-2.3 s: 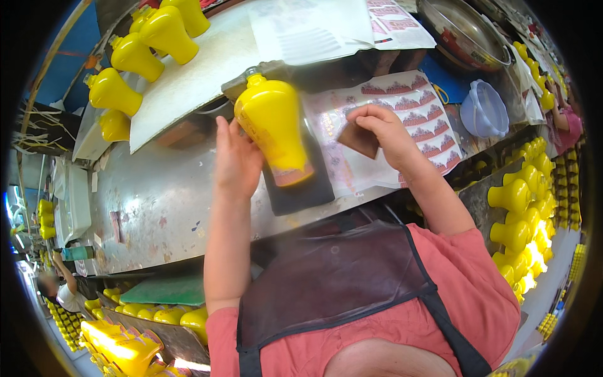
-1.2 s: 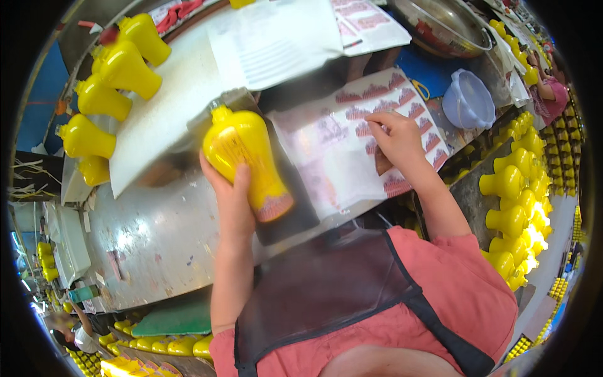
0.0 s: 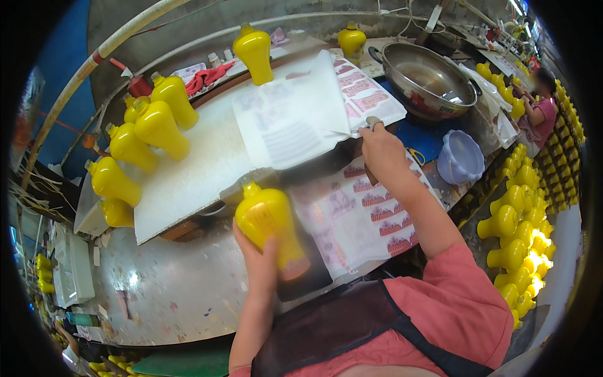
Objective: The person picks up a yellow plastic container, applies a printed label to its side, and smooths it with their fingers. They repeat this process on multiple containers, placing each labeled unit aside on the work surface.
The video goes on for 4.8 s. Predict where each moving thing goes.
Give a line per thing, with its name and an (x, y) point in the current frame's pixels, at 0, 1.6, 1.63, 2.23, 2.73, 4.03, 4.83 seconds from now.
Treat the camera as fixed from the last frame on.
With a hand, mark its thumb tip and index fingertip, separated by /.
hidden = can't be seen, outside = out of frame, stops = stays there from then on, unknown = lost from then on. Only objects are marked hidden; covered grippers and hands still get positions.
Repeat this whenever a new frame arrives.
yellow bottle with printed label: (269, 229) (269, 230) (269, 230) (275, 235) (278, 243) (282, 246) (282, 251)
brown flat scraper: (370, 173) (307, 214) (305, 212) (314, 229) (317, 238) (329, 239) (335, 239)
thin dark label strip: (341, 133) (251, 195) (251, 193) (262, 201) (265, 209) (271, 224) (270, 233)
left hand: (271, 238)/(238, 217) (239, 200)/(243, 206) (237, 197)/(241, 203) (246, 206)/(245, 209) (249, 214)/(245, 220) (257, 229)/(250, 229) (259, 234)/(245, 215)
right hand: (368, 140)/(362, 133) (264, 186)/(269, 188) (262, 185)/(268, 186) (277, 192)/(283, 194) (281, 202)/(284, 198) (286, 204)/(281, 200) (282, 225)/(274, 209)

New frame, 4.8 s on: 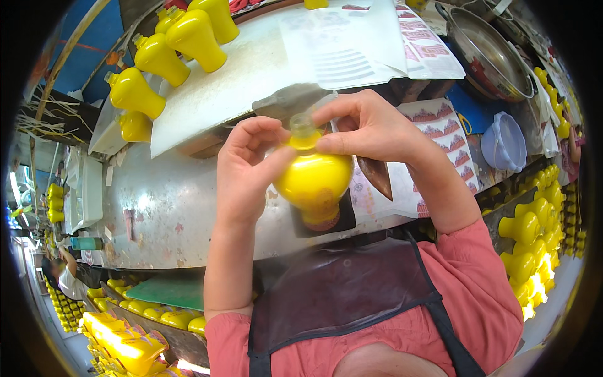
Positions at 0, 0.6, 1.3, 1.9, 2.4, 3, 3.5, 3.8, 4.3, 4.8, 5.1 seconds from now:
yellow bottle with printed label: (314, 176) (312, 177) (312, 176) (314, 176) (316, 176) (317, 185) (315, 190) (309, 185) stops
brown flat scraper: (376, 176) (376, 176) (377, 175) (377, 172) (378, 169) (375, 186) (364, 198) (369, 200) (366, 188) (373, 188) (374, 185)
thin dark label strip: (304, 152) (303, 153) (305, 153) (307, 148) (310, 153) (312, 161) (314, 170) (301, 181) (301, 179) (305, 177) (305, 174)
left hand: (292, 150)/(279, 127) (285, 145)/(274, 122) (284, 135)/(278, 113) (289, 153)/(290, 139) (290, 155)/(298, 135) (310, 144)/(294, 125) (302, 174)/(289, 164) (289, 165)/(280, 154) (285, 188)/(289, 142) (291, 182)/(294, 141) (292, 180)/(293, 141)
right hand: (321, 145)/(313, 128) (321, 147)/(311, 130) (322, 146)/(309, 127) (321, 142)/(309, 125) (326, 140)/(321, 133) (324, 146)/(325, 143) (324, 139)/(317, 131) (326, 154)/(315, 139) (314, 163)/(303, 141) (320, 167)/(305, 141) (321, 164)/(306, 141)

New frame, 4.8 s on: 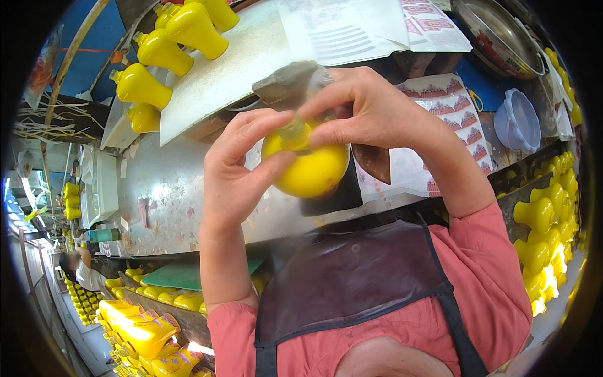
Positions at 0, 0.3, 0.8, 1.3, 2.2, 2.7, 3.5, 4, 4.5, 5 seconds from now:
yellow bottle with printed label: (306, 162) (306, 162) (308, 160) (308, 157) (304, 150) (291, 141) (295, 136) (290, 143) (289, 153) (300, 158)
brown flat scraper: (373, 162) (374, 159) (368, 163) (368, 162) (357, 157) (337, 138) (343, 137) (350, 166) (355, 187) (361, 178)
thin dark label strip: (301, 153) (302, 149) (301, 145) (303, 138) (289, 125) (270, 111) (272, 102) (267, 117) (278, 127) (288, 138)
left hand: (288, 158)/(288, 117) (289, 156)/(286, 116) (291, 148)/(285, 117) (293, 140)/(284, 110) (280, 107)/(273, 102) (266, 118)/(255, 86) (268, 100)/(258, 89) (257, 97)/(255, 93) (270, 107)/(262, 101) (273, 128)/(266, 116)
right hand: (316, 141)/(302, 117) (317, 138)/(302, 117) (311, 138)/(303, 117) (315, 127)/(301, 110) (305, 110)/(296, 101) (285, 100)/(283, 94) (292, 86)/(285, 81) (304, 113)/(286, 102) (308, 140)/(288, 133) (317, 112)/(301, 100)

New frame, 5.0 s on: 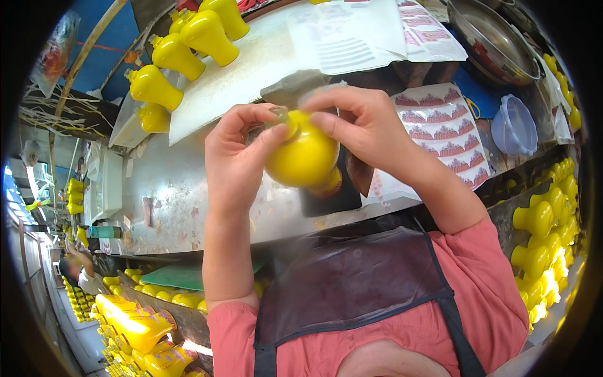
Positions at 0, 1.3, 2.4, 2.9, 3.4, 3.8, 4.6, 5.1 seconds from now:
yellow bottle with printed label: (303, 156) (298, 157) (306, 164) (305, 164) (303, 164) (306, 164) (308, 171) (303, 171)
brown flat scraper: (359, 175) (361, 193) hidden hidden hidden (369, 193) (366, 190) (364, 200)
thin dark label strip: (293, 137) (290, 139) (304, 149) (303, 152) (298, 149) (301, 151) (305, 155) (293, 160)
left hand: (279, 127)/(274, 116) (282, 125)/(274, 115) (294, 138)/(286, 133) (298, 140)/(290, 131) (291, 141)/(284, 126) (291, 141)/(282, 134) (292, 150)/(288, 134) (279, 154)/(275, 139)
right hand: (319, 114)/(305, 103) (323, 148)/(303, 133) (330, 161)/(320, 154) (330, 173)/(316, 168) (332, 169)/(315, 165) (329, 144)/(316, 134) (316, 135)/(303, 126) (328, 181)/(320, 177)

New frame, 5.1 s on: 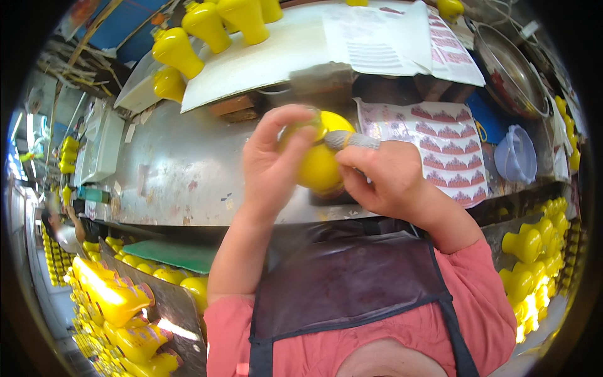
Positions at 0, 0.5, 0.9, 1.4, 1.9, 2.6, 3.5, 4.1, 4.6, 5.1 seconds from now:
yellow bottle with printed label: (320, 156) (340, 166) (297, 173) (140, 310) (146, 317) (151, 316) stops
plain yellow bottle: (169, 84) (169, 84) (169, 84) (169, 84) (169, 84) (169, 84) (168, 95) (158, 145) (328, 134) (329, 125)
brown flat scraper: (382, 190) (379, 200) (388, 165) (353, 136) (352, 134) (348, 149) (351, 221) (359, 234) (359, 207) (357, 185)
thin dark label strip: (320, 139) hidden hidden hidden (124, 323) hidden hidden hidden hidden hidden
left hand: (307, 132)/(305, 116) (331, 131)/(313, 131) (256, 178)/(241, 183) (111, 316)/(116, 325) (114, 324)/(120, 332) (109, 344)/(109, 344) (156, 86)/(149, 82) (133, 118)/(129, 118) (298, 87)/(297, 73) (330, 135)/(314, 111)
right hand: (350, 166)/(346, 159) (358, 150)/(360, 146) (343, 101)/(336, 95) (294, 91)/(288, 98) (297, 94)/(293, 100) (315, 96)/(305, 125) (316, 186)/(310, 197) (323, 199)/(319, 199) (327, 156)/(341, 116) (345, 150)/(359, 105)

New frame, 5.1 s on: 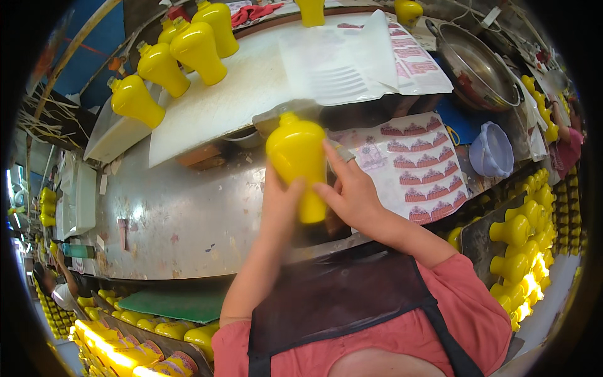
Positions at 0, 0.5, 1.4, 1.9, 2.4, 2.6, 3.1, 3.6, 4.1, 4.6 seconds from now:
brown flat scraper: (337, 221) (350, 214) (341, 204) stops
left hand: (303, 176)/(282, 150) (314, 175)/(289, 148) (295, 164)/(268, 133) (297, 165)/(270, 133) unknown
right hand: (320, 187)/(327, 140) (329, 179)/(332, 137) (323, 168)/(328, 129) (320, 169)/(327, 128) (319, 170)/(326, 129) (320, 170)/(326, 130) (319, 171)/(326, 129) (319, 171)/(327, 130) (324, 174)/(329, 131) (328, 175)/(331, 132)

